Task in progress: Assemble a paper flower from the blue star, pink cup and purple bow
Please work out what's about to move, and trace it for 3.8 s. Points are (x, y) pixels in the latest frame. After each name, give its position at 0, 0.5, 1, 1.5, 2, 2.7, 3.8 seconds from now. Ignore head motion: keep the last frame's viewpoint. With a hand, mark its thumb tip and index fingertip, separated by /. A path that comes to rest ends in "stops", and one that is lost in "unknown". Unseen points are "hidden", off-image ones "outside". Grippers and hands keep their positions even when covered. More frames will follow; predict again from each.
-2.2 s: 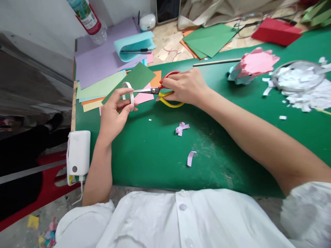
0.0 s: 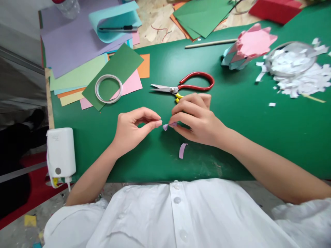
purple paper bow: (169, 126) (171, 134) (170, 136) (172, 135) (174, 136) (173, 135) (168, 127)
left hand: (162, 123)/(159, 119) (171, 133)/(165, 137) (173, 136)/(168, 140) (172, 136)/(169, 138) (172, 139)/(168, 138) (175, 142)/(169, 135) (174, 132)/(168, 134)
right hand: (171, 120)/(172, 123) (169, 134)/(174, 140) (172, 136)/(173, 144) (180, 135)/(179, 145) (176, 141)/(178, 141) (176, 138)/(182, 139) (170, 128)/(174, 132)

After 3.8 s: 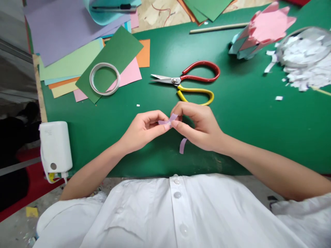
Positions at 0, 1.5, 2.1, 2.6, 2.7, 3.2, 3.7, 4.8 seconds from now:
purple paper bow: (169, 121) (165, 114) (166, 115) (166, 115) (166, 115) (166, 115) (166, 116) (161, 105)
left hand: (175, 126)/(168, 129) (168, 120)/(167, 123) (167, 121)/(168, 123) (168, 121)/(168, 124) (169, 121)/(168, 124) (169, 121)/(168, 124) (168, 121)/(168, 123) (161, 110)/(160, 112)
right hand: (171, 122)/(176, 126) (171, 118)/(170, 123) (170, 118)/(169, 120) (168, 120)/(170, 121) (168, 121)/(170, 120) (172, 117)/(170, 118) (173, 115)/(170, 118) (273, 83)/(281, 88)

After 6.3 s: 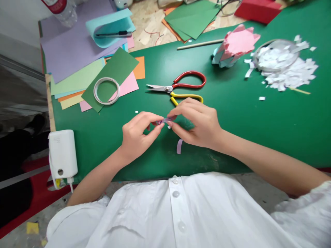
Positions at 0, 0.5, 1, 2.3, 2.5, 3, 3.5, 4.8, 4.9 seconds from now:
purple paper bow: (164, 121) (156, 109) (178, 87) (240, 39) (241, 38) (241, 40) (242, 37) stops
pink and blue paper flower: (235, 47) (235, 47) (235, 47) (238, 44) (238, 44) (236, 45) (238, 43) stops
left hand: (162, 123)/(163, 122) (152, 112)/(151, 108) (175, 89)/(171, 85) (225, 45)/(235, 35) (228, 41)/(236, 36) (231, 41)/(235, 36) (242, 23)/(236, 11) outside outside
right hand: (171, 120)/(170, 120) (168, 126)/(169, 126) (189, 122)/(191, 123) (225, 56)/(256, 9) (225, 57)/(255, 12) (224, 58)/(251, 14) (227, 56)/(256, 9) (222, 57)/(270, 10) (223, 56)/(270, 11)

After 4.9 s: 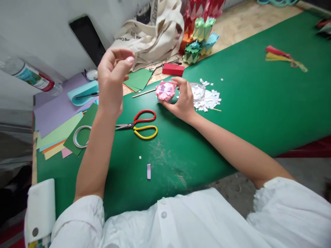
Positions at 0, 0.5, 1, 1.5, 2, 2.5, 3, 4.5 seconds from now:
purple paper bow: (165, 90) (184, 73) (227, 35) (221, 36) (211, 49) (207, 53) stops
pink and blue paper flower: (165, 93) (185, 77) (226, 41) (220, 42) (210, 53) (210, 57) stops
left hand: (132, 63)/(131, 57) (98, 121)/(99, 118) (106, 138)/(107, 137) (109, 139)/(110, 138) (111, 140)/(113, 140) (106, 143)/(109, 138) (133, 170)/(126, 149) (93, 145)/(89, 136)
right hand: (161, 101)/(170, 81) (179, 85)/(196, 61) (214, 47)/(242, 25) (210, 49)/(233, 25) (201, 67)/(219, 41) (169, 137)/(161, 127) (139, 173)/(132, 151) (166, 160)/(149, 153)

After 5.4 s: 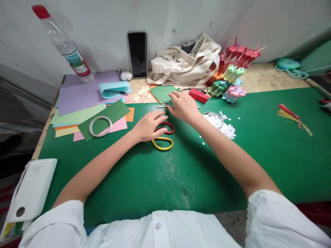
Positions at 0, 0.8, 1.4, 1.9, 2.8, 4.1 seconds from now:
red and yellow scissors: (159, 136) (163, 125) (156, 124) stops
green paper square: (165, 94) (164, 94) (161, 96) (145, 130) (141, 155) (143, 151)
left hand: (165, 131)/(167, 119) (166, 133)/(170, 121) (147, 148)/(151, 138) (137, 150)/(139, 131) (143, 148)/(151, 151) (141, 146)/(138, 143)
right hand: (169, 106)/(170, 97) (173, 87)/(168, 84) (170, 96)/(166, 93) (151, 128)/(150, 131) (148, 154)/(150, 155) (149, 153)/(151, 151)

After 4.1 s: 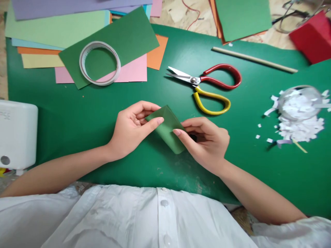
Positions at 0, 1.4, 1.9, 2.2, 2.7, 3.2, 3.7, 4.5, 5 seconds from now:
left hand: (165, 118)/(159, 111) (163, 117)/(158, 116) (161, 118)/(158, 117) (161, 120)/(159, 117) (162, 119)/(163, 112) (162, 120)/(166, 106) (164, 148)/(168, 134) (155, 179)/(174, 150) (153, 181)/(175, 151)
right hand: (174, 130)/(180, 129) (173, 131)/(178, 133) (175, 129)/(178, 135) (176, 129)/(178, 137) (177, 130)/(179, 138) (178, 128)/(179, 135) (179, 125)/(178, 132) stops

